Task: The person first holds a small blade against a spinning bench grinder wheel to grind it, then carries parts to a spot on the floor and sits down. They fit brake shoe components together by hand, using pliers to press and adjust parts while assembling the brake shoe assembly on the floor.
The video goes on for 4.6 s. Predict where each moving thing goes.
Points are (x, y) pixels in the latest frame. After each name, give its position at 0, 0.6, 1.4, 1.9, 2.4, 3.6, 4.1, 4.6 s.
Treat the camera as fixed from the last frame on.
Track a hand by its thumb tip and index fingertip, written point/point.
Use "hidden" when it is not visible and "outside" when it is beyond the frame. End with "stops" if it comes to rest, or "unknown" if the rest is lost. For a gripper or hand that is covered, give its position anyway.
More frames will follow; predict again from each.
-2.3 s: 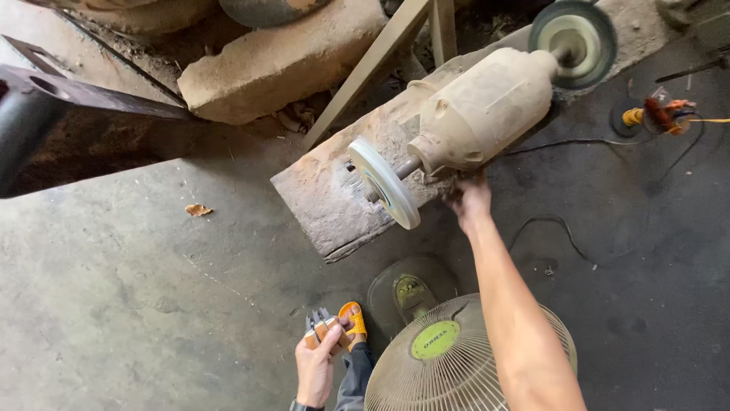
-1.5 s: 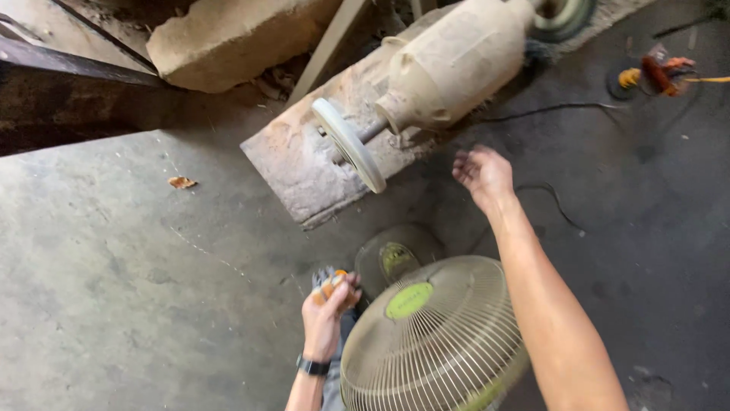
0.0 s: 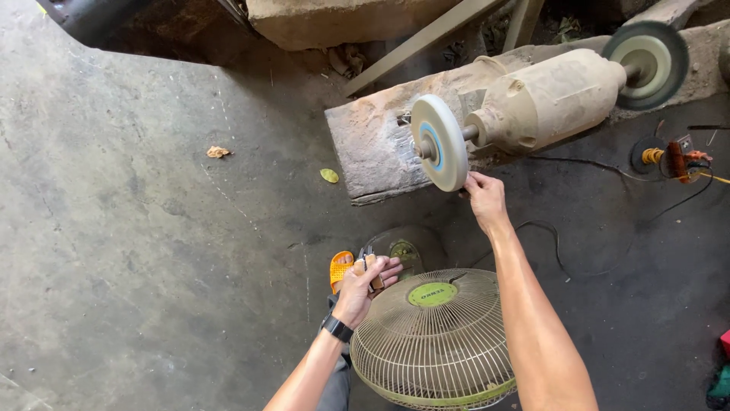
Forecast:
curved brake shoe with tan lining: (467, 185) (474, 181) (453, 258) (462, 241) (469, 183) (474, 184) stops
left hand: (379, 261)/(388, 259) (372, 269)/(382, 267) (438, 251)/(432, 253) (435, 241)/(434, 239) (395, 257)/(396, 255) (392, 260)/(394, 256) (393, 261)/(395, 259) (385, 263)/(388, 260)
right hand: (464, 173)/(457, 172) (479, 171)/(468, 166) (473, 256)/(459, 255) (477, 235)/(462, 227) (462, 172)/(458, 169) (474, 176)/(469, 168) (469, 173)/(464, 166) (477, 175)/(470, 165)

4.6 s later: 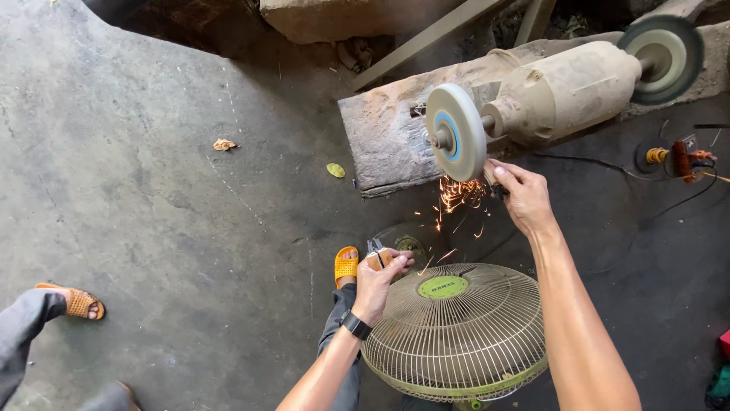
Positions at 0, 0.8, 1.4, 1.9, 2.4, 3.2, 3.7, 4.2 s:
curved brake shoe with tan lining: (494, 177) (490, 241) (488, 181) (466, 219) (471, 253) (402, 256) (395, 252) (392, 252)
curved brake shoe with tan lining: hidden hidden hidden hidden hidden (506, 193) (489, 171) (494, 170)
left hand: (401, 257)/(403, 255) (422, 255)/(425, 246) (415, 250)/(415, 234) (431, 249)/(435, 232) (458, 268)/(467, 245) (413, 257)/(423, 252) (407, 256)/(416, 251) (408, 256)/(412, 249)
right hand: (496, 169)/(488, 159) (506, 238)/(489, 225) (489, 173)/(480, 165) (480, 221)/(472, 206) (472, 268)/(475, 255) (524, 188)/(515, 180) (481, 159)/(474, 161) (496, 156)/(487, 152)

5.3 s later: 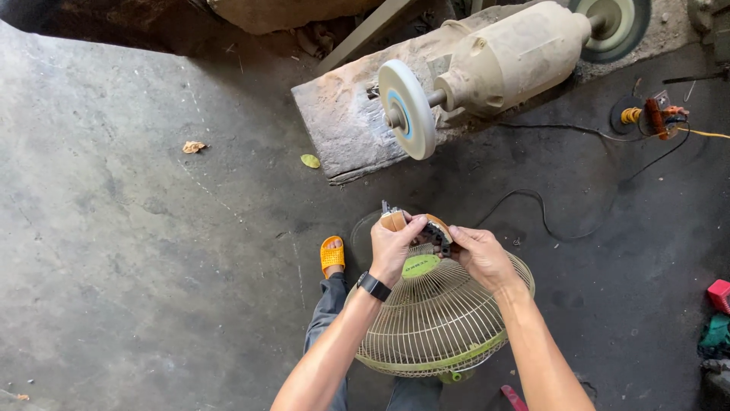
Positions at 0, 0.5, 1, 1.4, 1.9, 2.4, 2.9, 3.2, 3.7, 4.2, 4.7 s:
curved brake shoe with tan lining: (397, 220) (369, 215) (365, 217) (366, 220) (364, 219) (373, 222) (362, 221) (361, 219) (363, 220) (368, 223) (356, 222)
curved brake shoe with tan lining: (438, 232) (451, 152) (449, 150) (454, 153) (453, 147) (461, 166) (451, 146) (451, 147) (455, 141) (464, 163) (457, 146)
left hand: (422, 218)/(415, 223) (382, 216)/(373, 212) (378, 224)/(368, 210) (371, 223)/(369, 211) (367, 224)/(366, 205) (378, 228)/(376, 209) (366, 227)/(365, 209) (366, 224)/(365, 206) (367, 225)/(364, 207) (374, 227)/(372, 210) (367, 221)/(363, 207)
right hand: (455, 227)/(439, 229) (456, 153)/(455, 143) (445, 141)/(440, 136) (454, 143)/(446, 136) (452, 137)/(444, 132) (471, 160)/(460, 153) (444, 134)/(441, 130) (449, 138)/(445, 131) (454, 132)/(447, 124) (478, 156)/(463, 147) (462, 138)/(452, 129)

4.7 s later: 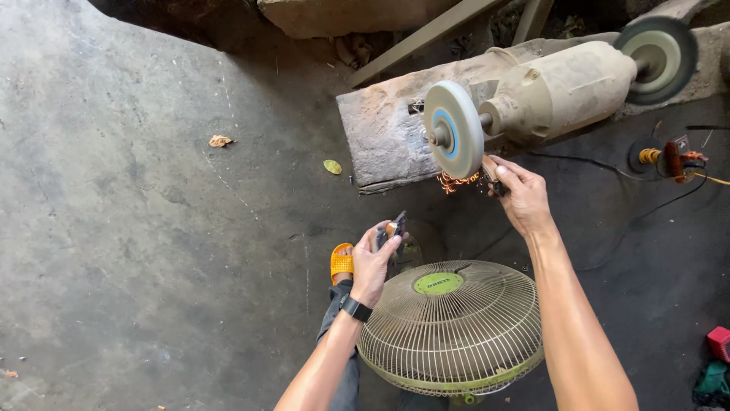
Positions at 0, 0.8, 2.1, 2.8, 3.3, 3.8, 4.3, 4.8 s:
curved brake shoe with tan lining: (384, 237) (447, 258) (393, 244) (389, 244) (394, 246) (445, 266) (434, 234) (412, 230)
curved brake shoe with tan lining: hidden (469, 245) (486, 172) (489, 170) (493, 167) (474, 233) (469, 249) (485, 175)
left hand: (396, 238)/(393, 223) (459, 263)/(462, 238) (404, 246)/(407, 228) (401, 243)/(403, 227) (405, 249)/(407, 232) (451, 266)/(450, 242) (456, 239)/(449, 232) (428, 229)/(423, 223)
right hand: (499, 168)/(489, 157) (470, 263)/(478, 245) (487, 165)/(478, 160) (490, 162)/(481, 159) (498, 159)/(486, 152) (497, 233)/(478, 222) (489, 247)/(473, 243) (490, 177)/(486, 166)

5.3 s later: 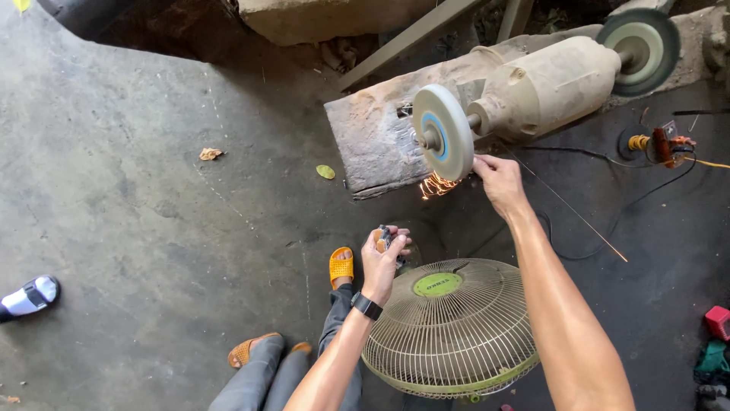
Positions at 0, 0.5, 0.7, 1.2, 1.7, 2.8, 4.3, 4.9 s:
curved brake shoe with tan lining: (383, 239) (393, 246) (405, 252) (395, 252) (387, 303) (402, 340) outside outside
curved brake shoe with tan lining: (477, 167) (481, 181) (483, 217) hidden hidden hidden hidden hidden
green electric fan: (447, 326) (447, 326) (447, 326) (447, 326) (447, 326) (447, 326) (487, 360) (637, 388)
left hand: (401, 237)/(397, 230) (411, 244)/(406, 236) (419, 250)/(418, 233) (400, 248)/(399, 227) (395, 303)/(392, 267) (400, 331)/(398, 327) outside outside
right hand: (473, 159)/(466, 155) (489, 176)/(478, 169) (499, 210)/(479, 202) (519, 167)/(534, 147) (528, 234)/(521, 222) (435, 262)/(427, 252) (534, 371)/(513, 352) (703, 402)/(679, 396)

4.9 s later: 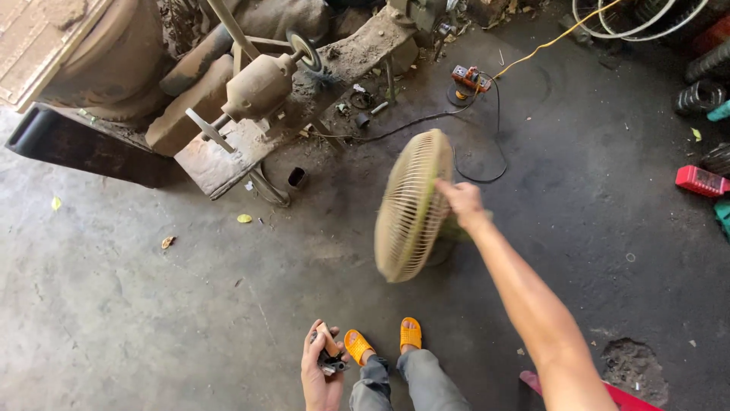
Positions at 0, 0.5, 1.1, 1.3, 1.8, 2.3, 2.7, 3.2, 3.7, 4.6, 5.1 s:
curved brake shoe with tan lining: (330, 352) (340, 347) (383, 276) (404, 240) (659, 294) outside outside outside outside outside outside
green electric fan: (416, 208) (520, 196) (540, 214) (546, 205) (625, 218) hidden hidden hidden hidden hidden hidden
left hand: (318, 337)/(318, 321) (332, 334)/(329, 321) (383, 259)/(380, 249) (404, 223)/(401, 214) (664, 282)/(665, 276) outside outside outside outside outside outside
right hand: (438, 182)/(441, 194) (564, 163)/(573, 179) (575, 190)/(576, 201) (574, 184)/(583, 184) (681, 295)/(688, 292) outside outside outside outside outside unknown

